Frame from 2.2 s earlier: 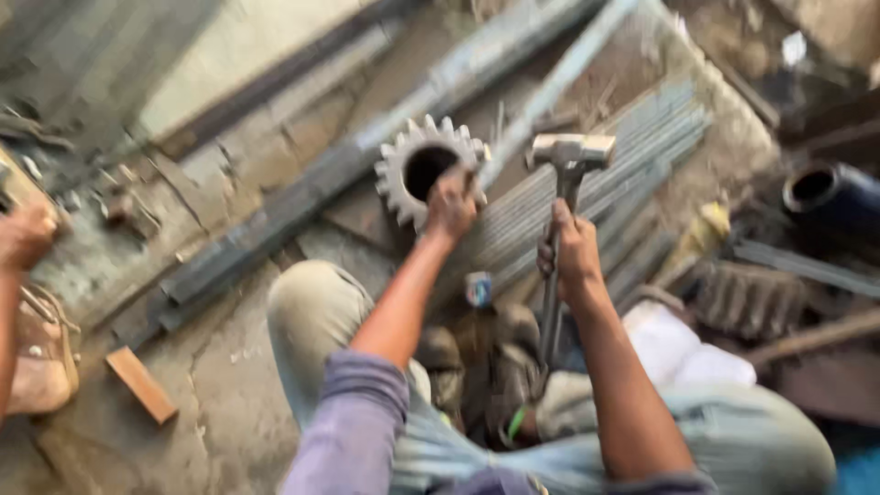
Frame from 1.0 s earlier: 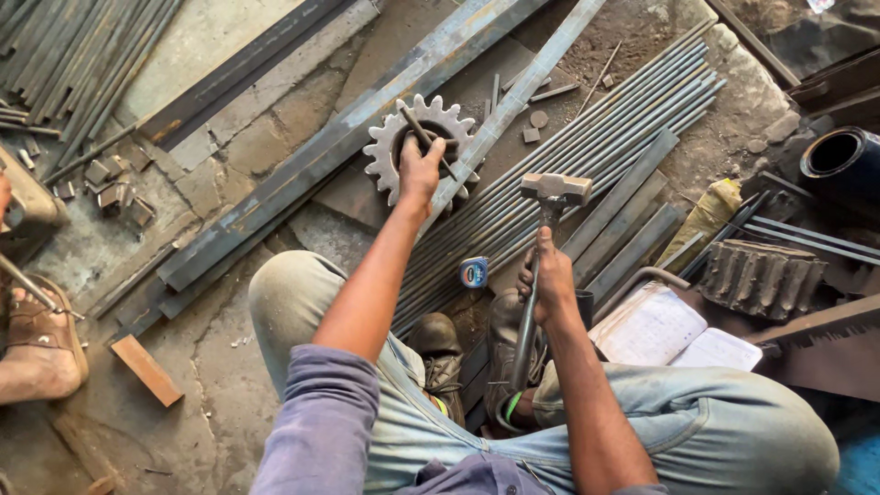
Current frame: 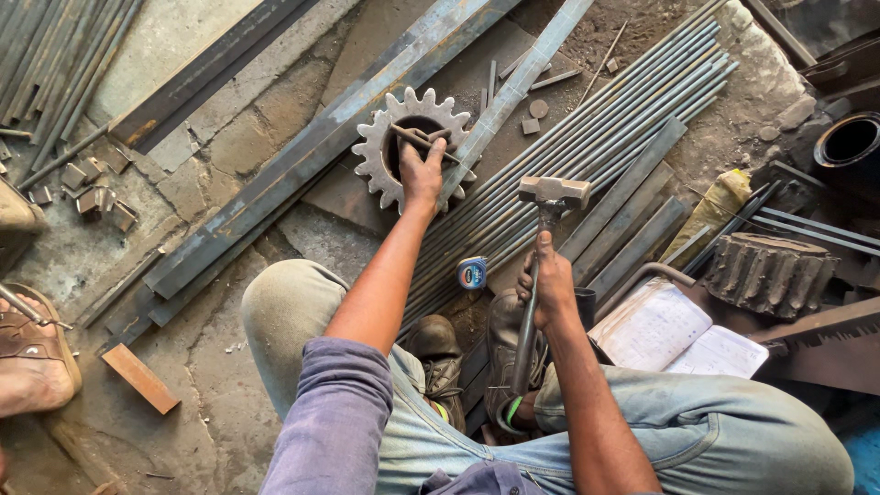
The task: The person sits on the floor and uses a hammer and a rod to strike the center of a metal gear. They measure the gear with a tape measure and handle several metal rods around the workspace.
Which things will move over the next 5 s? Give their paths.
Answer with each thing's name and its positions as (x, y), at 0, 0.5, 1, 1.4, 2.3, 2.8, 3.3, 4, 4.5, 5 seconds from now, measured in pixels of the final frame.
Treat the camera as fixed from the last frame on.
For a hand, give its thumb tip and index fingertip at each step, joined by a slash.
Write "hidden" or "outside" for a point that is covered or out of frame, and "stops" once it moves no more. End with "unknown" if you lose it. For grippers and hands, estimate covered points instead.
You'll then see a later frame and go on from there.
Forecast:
metal-handled hammer: (542, 252) (546, 248) (594, 164) (553, 243) (522, 274) (524, 265) (525, 263) (522, 265) (536, 251) (543, 204)
short metal punch rod: (424, 143) (453, 144) (471, 159) (439, 166) (402, 256) (427, 162) (427, 156) (432, 160) (459, 163) (479, 177)
long flat steel bar: (509, 96) (509, 96) (509, 96) (509, 96) (538, 163) (539, 124) stops
left hand: (442, 140)/(431, 136) (469, 153)/(459, 138) (482, 168)/(475, 152) (449, 191)/(426, 173) (400, 272)/(397, 257) (448, 176)/(437, 167) (450, 159)/(432, 150) (451, 162)/(434, 153) (473, 172)/(459, 159) (490, 177)/(485, 164)
right hand: (549, 234)/(532, 264) (553, 239)/(534, 264) (532, 175)/(549, 186) (529, 229)/(542, 249) (506, 260)/(515, 279) (508, 262)/(521, 283) (509, 261)/(518, 281) (508, 262)/(518, 282) (533, 235)/(527, 261) (538, 209)/(544, 208)

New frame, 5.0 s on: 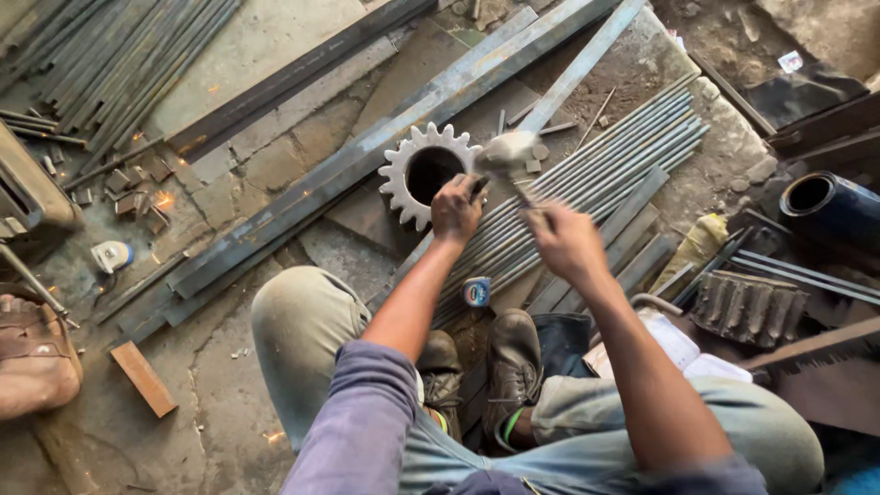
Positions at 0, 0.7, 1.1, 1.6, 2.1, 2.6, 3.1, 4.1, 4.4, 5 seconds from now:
metal-handled hammer: (533, 206) (528, 281) (535, 299) (562, 309) (564, 318) (569, 319) (560, 307) (524, 326) stops
short metal punch rod: (476, 187) (325, 188) hidden hidden hidden (341, 319) (387, 207) (400, 198) (408, 198) (414, 204)
long flat steel bar: (540, 114) (540, 114) (474, 214) (464, 252) (462, 250) (458, 241) (488, 216) stops
left hand: (486, 188)/(482, 175) (356, 219)/(323, 178) (425, 282)/(409, 264) (368, 321)/(361, 316) (346, 339)/(339, 339) (341, 329)/(330, 323) (425, 240)/(428, 233) (405, 192)/(395, 188) (418, 195)/(409, 193) (425, 202)/(415, 198)
right hand: (529, 210)/(534, 211) (516, 265)/(518, 273) (522, 310)/(534, 279) (552, 322)/(546, 301) (568, 322)/(560, 321) (587, 327)/(571, 324) (566, 333)/(557, 316) (677, 220)/(685, 229) (528, 296)/(545, 294) (511, 323)/(534, 313)

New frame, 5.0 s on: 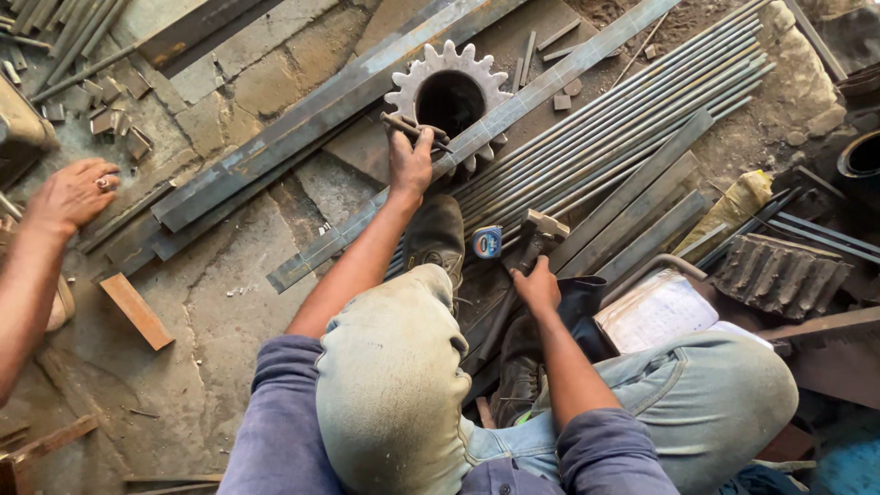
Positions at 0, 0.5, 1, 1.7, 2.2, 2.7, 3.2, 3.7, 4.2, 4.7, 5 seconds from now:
metal-handled hammer: (524, 268) (529, 267) (532, 269) (561, 237) (556, 262) (665, 203) (562, 248) (543, 259) (540, 259) (558, 248) (869, 226)
short metal punch rod: (415, 132) (412, 134) (426, 130) (443, 128) (447, 136) (466, 150) (445, 114) (448, 113) (448, 114) (466, 117) (491, 126)
left hand: (428, 130)/(416, 126) (423, 133)/(409, 127) (441, 135)/(430, 124) (459, 142)/(448, 126) (463, 146)/(451, 131) (480, 160)/(471, 150) (465, 116)/(449, 110) (468, 118)/(453, 110) (464, 118)/(454, 109) (487, 127)/(471, 108) (502, 136)/(498, 118)
right hand: (513, 269)/(538, 260) (514, 272)/(540, 262) (521, 268)/(532, 264) (557, 223)/(553, 235) (552, 247)/(547, 254) (668, 206)/(633, 164) (566, 240)/(554, 258) (541, 251)/(532, 270) (539, 252)/(530, 271) (559, 246)/(542, 266) (826, 251)/(774, 239)

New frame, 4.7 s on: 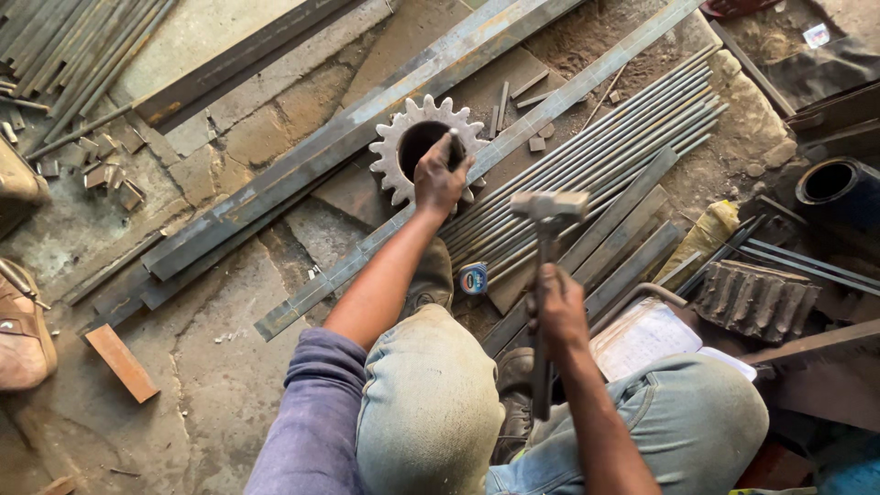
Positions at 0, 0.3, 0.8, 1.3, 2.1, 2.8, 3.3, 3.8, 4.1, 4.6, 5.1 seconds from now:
metal-handled hammer: (546, 268) (805, 229) (587, 227) (535, 254) (526, 254) (522, 255) (523, 256) (521, 256) (520, 258) (532, 255) (815, 262)
short metal punch rod: (452, 147) (476, 155) (427, 156) (391, 217) (330, 258) (372, 205) (401, 168) (403, 169) (404, 169) (429, 167) (446, 177)
long flat steel bar: (488, 157) (488, 157) (488, 157) (483, 152) (460, 169) (455, 174) stops
left hand: (473, 156)/(457, 139) (487, 164)/(483, 148) (444, 161)/(432, 152) (391, 237)/(381, 215) (342, 279)/(320, 255) (474, 218)/(482, 213) (419, 173)/(407, 163) (421, 174)/(409, 165) (422, 175)/(411, 165) (442, 178)/(432, 164) (454, 186)/(449, 173)
right hand: (546, 266)/(531, 285) (783, 262)/(738, 252) (573, 212)/(572, 229) (522, 248)/(526, 265) (518, 255)/(529, 267) (515, 262)/(532, 263) (514, 261)/(531, 265) (514, 260)/(531, 264) (514, 261)/(531, 265) (522, 248)/(527, 265) (860, 335)/(799, 244)

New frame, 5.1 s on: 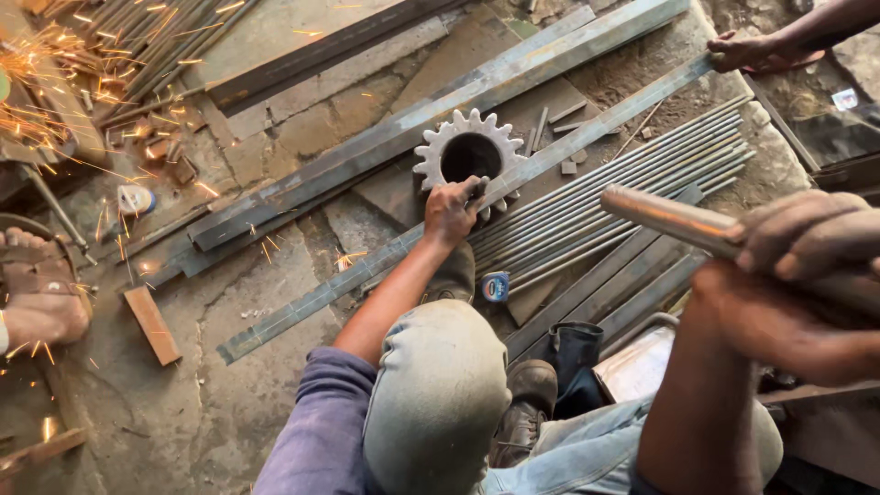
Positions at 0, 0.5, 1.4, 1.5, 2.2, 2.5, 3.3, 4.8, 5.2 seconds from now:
metal-handled hammer: (825, 268) (584, 239) (534, 265) (535, 265) (537, 262) (546, 256) (581, 199) (548, 301) (548, 301)
short metal punch rod: (477, 190) (431, 168) (467, 154) (467, 153) (469, 156) (479, 158) (488, 181) hidden (319, 313)
long flat steel bar: (488, 194) (488, 194) (488, 194) (488, 194) (488, 194) (488, 194) (488, 194) (460, 232) (422, 206)
left hand: (483, 199)/(480, 186) (453, 163)/(440, 159) (484, 160)/(471, 151) (484, 160)/(471, 151) (487, 164)/(475, 153) (495, 170)/(483, 153) (499, 176)/(496, 167) (350, 324)/(346, 318) (319, 289)/(310, 299)
right hand: (866, 338)/(810, 251) (562, 236)/(569, 249) (518, 264)/(527, 287) (518, 264)/(527, 289) (523, 260)/(527, 285) (535, 252)/(532, 275) (560, 209)/(563, 228) (496, 200)/(480, 207) (492, 132)/(492, 135)

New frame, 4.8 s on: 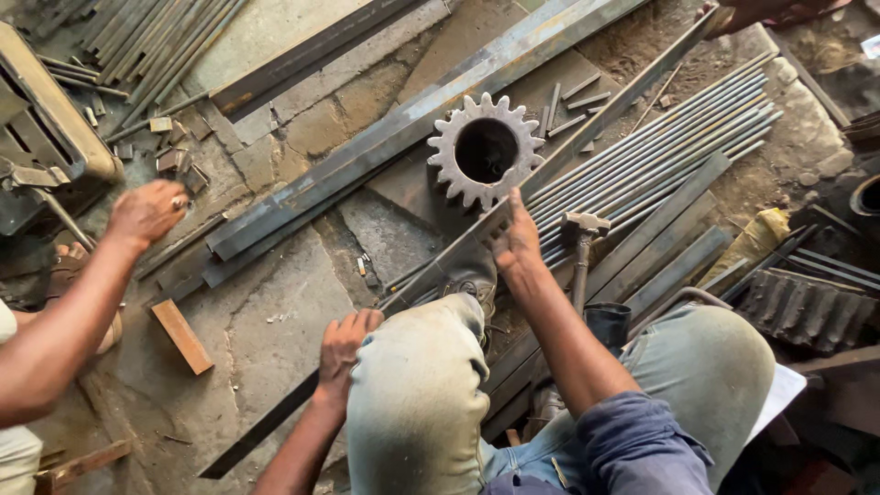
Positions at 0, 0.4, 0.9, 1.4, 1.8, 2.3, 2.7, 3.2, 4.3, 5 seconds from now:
metal-handled hammer: (582, 268) (582, 268) (582, 268) (582, 268) (582, 268) (582, 268) (582, 268) (563, 260) (553, 258) (550, 248)
short metal punch rod: hidden (346, 325) (259, 308) (174, 376) (113, 424) (43, 480) (264, 351) (318, 286) hidden (182, 111)
long flat steel bar: (484, 227) (447, 204) (629, 79) (697, 77) (392, 73) (395, 247) (456, 206) (518, 167) (503, 160) (519, 161)
left hand: (376, 329)/(373, 323) (344, 300)/(336, 311) (312, 263)/(264, 277) (57, 293)/outside (43, 412)/outside (87, 455)/(60, 442) (283, 356)/(256, 343) (321, 291)/(310, 278) (317, 292)/(308, 289) (208, 141)/(216, 125)
right hand: (519, 191)/(502, 197) (519, 126)/(518, 127) (767, 6)/outside (830, 186)/outside (530, 243)/(549, 143) (475, 234)/(435, 198) (522, 179)/(514, 147) (544, 250)/(573, 232) (532, 241)/(554, 232) (538, 235)/(545, 234)

